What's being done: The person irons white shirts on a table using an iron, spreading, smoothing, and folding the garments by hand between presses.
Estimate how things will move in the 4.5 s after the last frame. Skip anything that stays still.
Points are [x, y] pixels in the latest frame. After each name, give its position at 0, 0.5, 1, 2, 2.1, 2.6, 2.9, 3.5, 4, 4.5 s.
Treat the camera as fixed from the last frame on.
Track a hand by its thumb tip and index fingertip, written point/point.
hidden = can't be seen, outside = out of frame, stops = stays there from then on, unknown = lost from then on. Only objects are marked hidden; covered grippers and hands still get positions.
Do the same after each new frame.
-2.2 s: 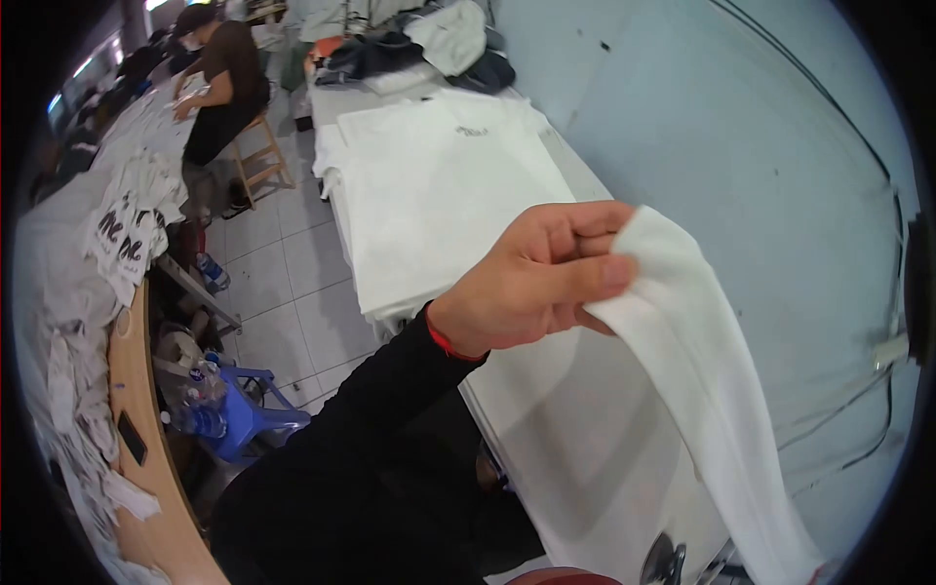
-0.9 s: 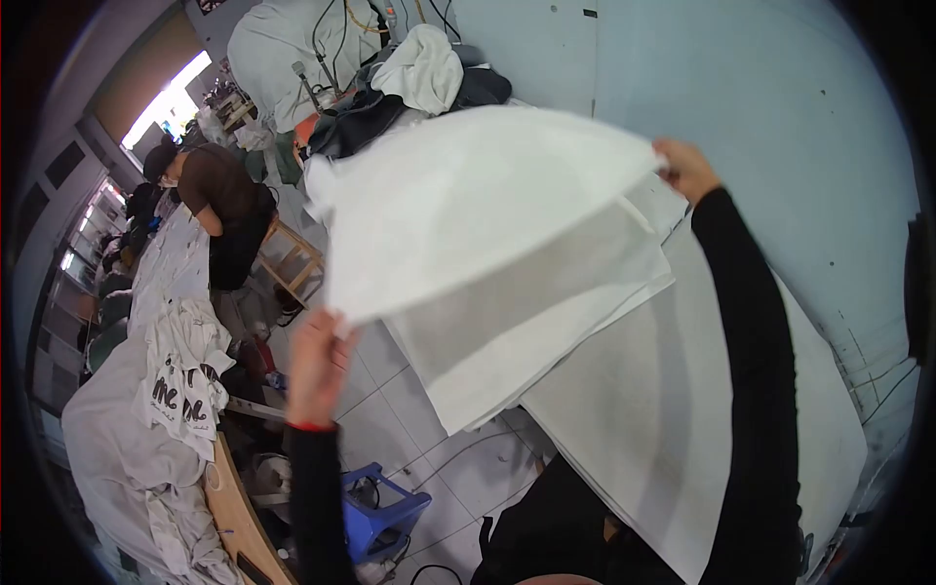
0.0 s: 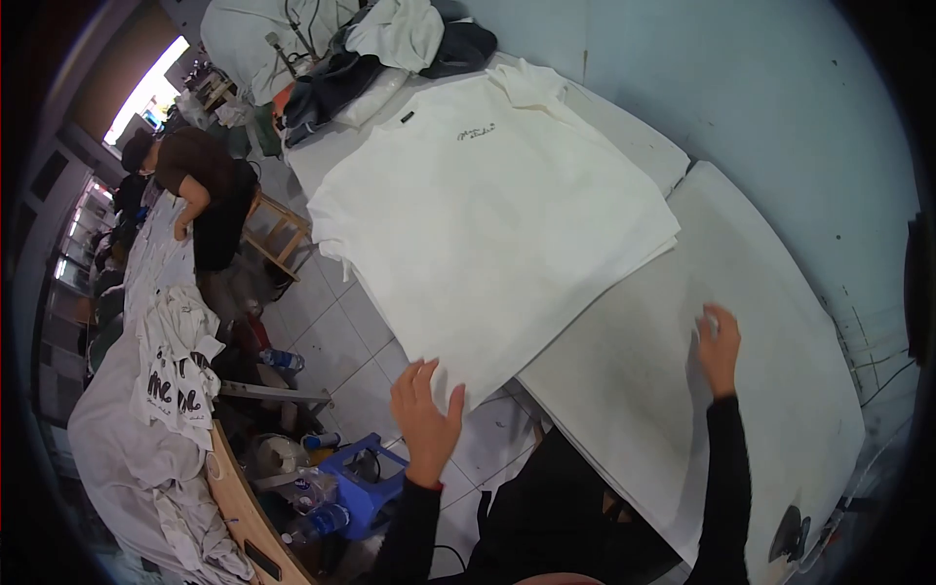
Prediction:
white printed T-shirt: hidden hidden hidden hidden hidden hidden hidden [761, 503] [721, 462] hidden
left hand: [447, 389]/[427, 369] [680, 526]/[705, 507] [698, 532]/[726, 522] [797, 465]/[811, 449] [806, 475]/[820, 457] outside/[771, 572] [794, 518]/[797, 512] [693, 503]/[711, 491] [617, 433]/[612, 418] [708, 436]/[727, 409]
right hand: [707, 322]/[710, 310] outside outside unknown

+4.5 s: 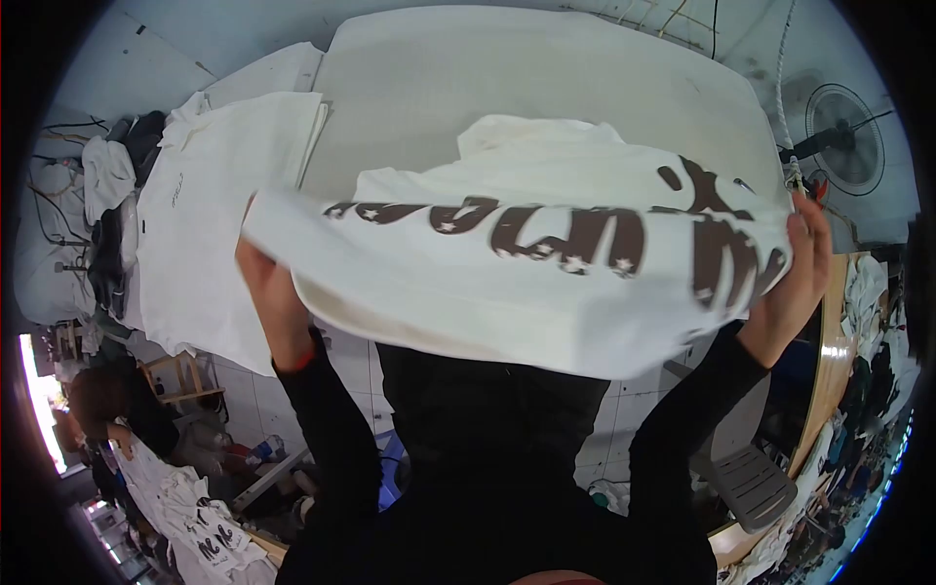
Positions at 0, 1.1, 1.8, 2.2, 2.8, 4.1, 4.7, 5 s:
white printed T-shirt: [534, 249] [559, 170] [625, 213] [753, 46] [586, 260] [797, 157] outside outside
left hand: [310, 226]/[305, 191] [514, 292]/[517, 268] [578, 58]/[593, 55] unknown
right hand: [779, 207]/[776, 184] [535, 281]/[534, 270] [639, 323]/[643, 310] unknown

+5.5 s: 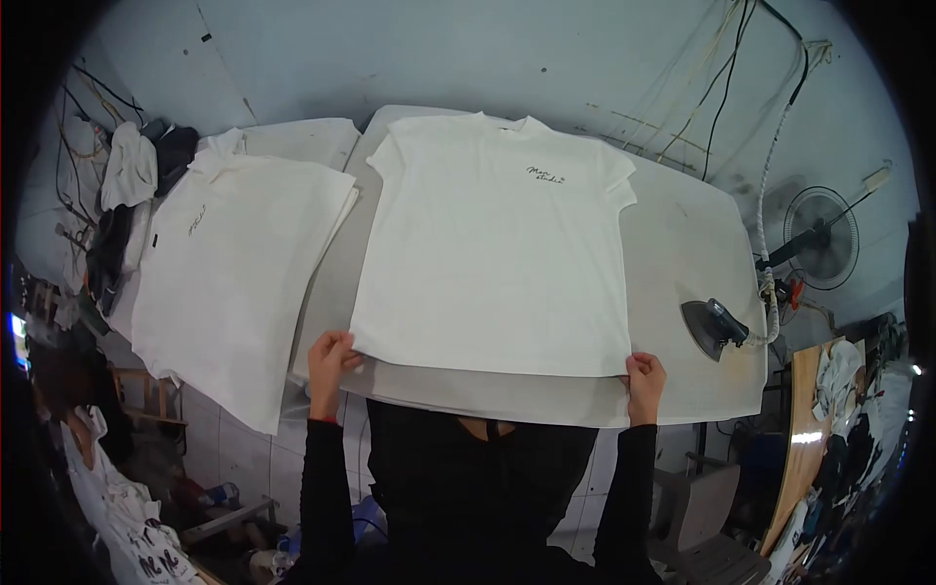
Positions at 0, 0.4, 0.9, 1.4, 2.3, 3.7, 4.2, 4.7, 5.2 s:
white printed T-shirt: [497, 249] [490, 264] [481, 283] [485, 276] [489, 298] [468, 308] stops
dark steam iron: [714, 328] [714, 328] [714, 328] [714, 328] [714, 328] [709, 323] [695, 332] [467, 280] [389, 294]
left hand: [353, 338]/[351, 338] [347, 361]/[341, 358] [342, 377]/[338, 367] [376, 283]/[357, 278] [368, 388]/[359, 399] [317, 372]/[305, 365] [306, 386]/[307, 386] [322, 391]/[325, 386] [328, 492]/[330, 490]
right hand: [627, 357]/[634, 353] [642, 363]/[648, 361] [636, 389]/[643, 385] [635, 381]/[640, 384] [646, 401]/[649, 406] [713, 314]/[720, 296] [700, 308]/[705, 322] [444, 262]/[458, 257] [352, 281]/[370, 263]

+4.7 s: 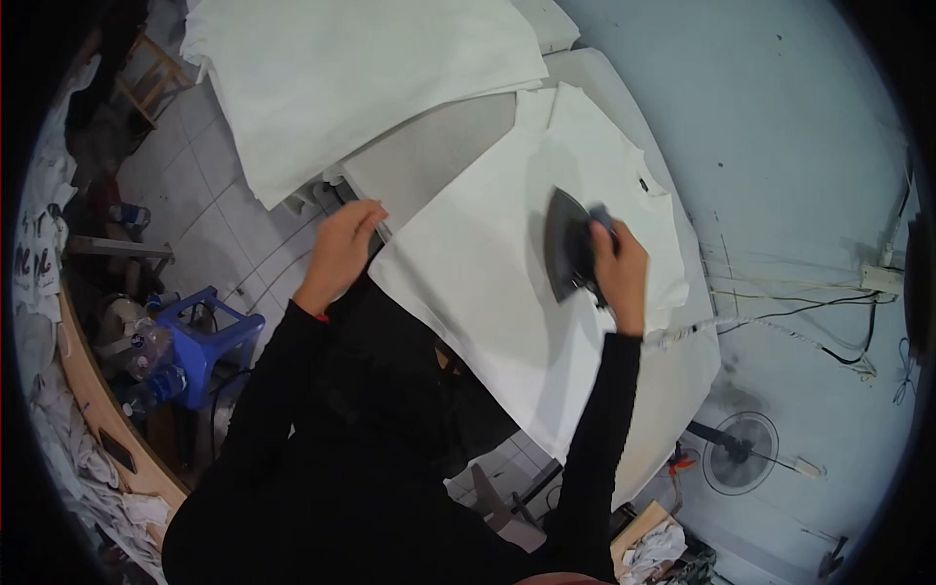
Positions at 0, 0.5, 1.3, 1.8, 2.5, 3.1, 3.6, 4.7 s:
dark steam iron: [575, 246] [497, 189] [516, 194] [496, 194] stops
left hand: [374, 213]/[376, 210] [269, 309]/[272, 307] [419, 151]/[407, 159] [407, 156]/[405, 155] [415, 152]/[400, 162] [410, 153]/[406, 158] [400, 152]/[400, 154] [416, 303]/[422, 275]
right hand: [596, 226]/[600, 230] [495, 151]/[514, 152] [519, 157]/[537, 174] [495, 159]/[515, 171] [496, 158]/[522, 166] [495, 160]/[516, 172] stops

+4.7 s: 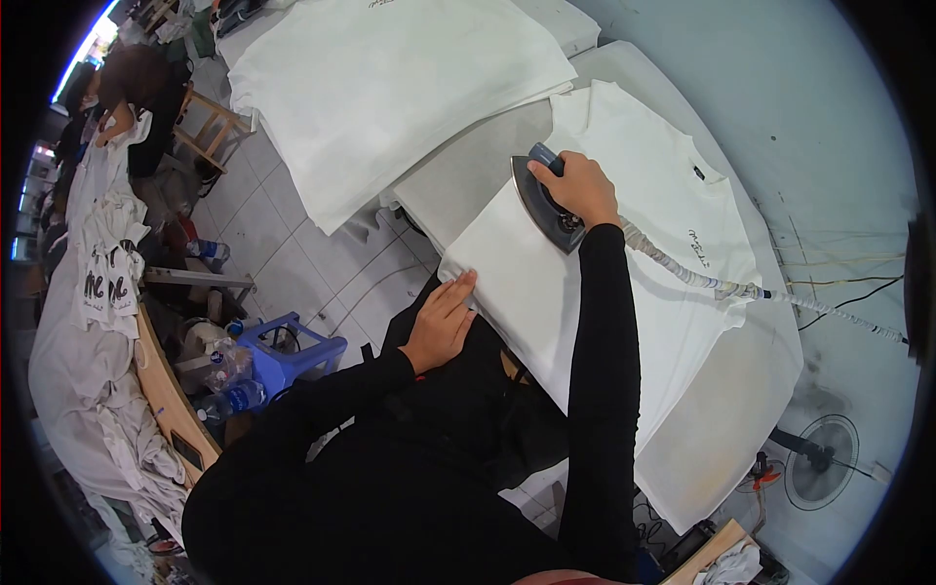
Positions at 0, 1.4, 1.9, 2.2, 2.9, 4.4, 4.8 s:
dark steam iron: [547, 200] [547, 200] [547, 200] [549, 199] [594, 206] [540, 211] [542, 211]
left hand: [471, 313]/[474, 285] [473, 313]/[465, 312] [473, 313]/[466, 312] unknown
right hand: [531, 165]/[558, 177] [532, 165]/[558, 177] [531, 165]/[558, 177] [534, 161]/[560, 174] [582, 167]/[604, 185] [525, 182]/[549, 183] [526, 181]/[549, 183]

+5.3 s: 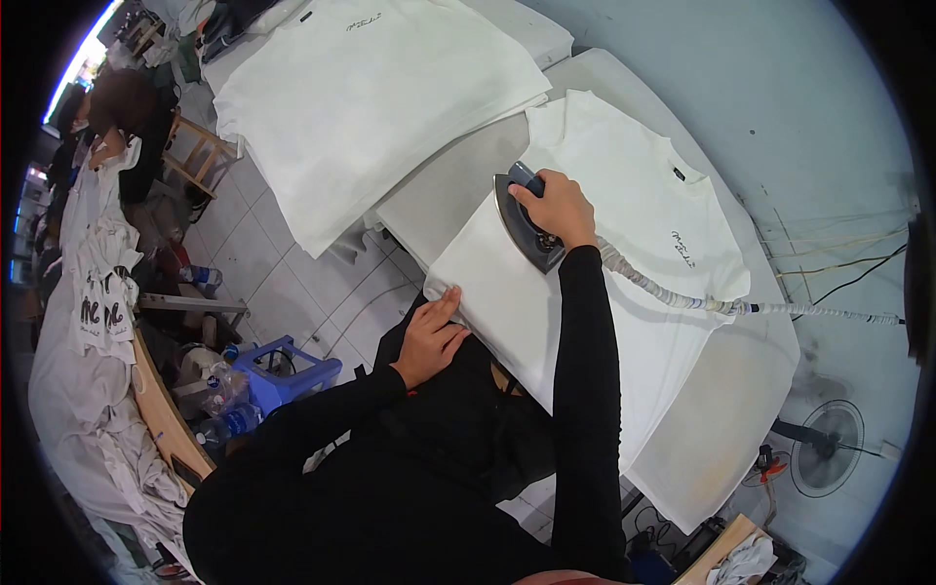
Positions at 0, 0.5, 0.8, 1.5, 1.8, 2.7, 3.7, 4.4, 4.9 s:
right hand: [512, 189]/[537, 190] [513, 196]/[535, 195] [516, 195]/[536, 194] [519, 196]/[538, 196] [521, 192]/[541, 192] [512, 208]/[530, 204] [512, 203]/[531, 202] [514, 203]/[536, 204] [533, 188]/[554, 197]

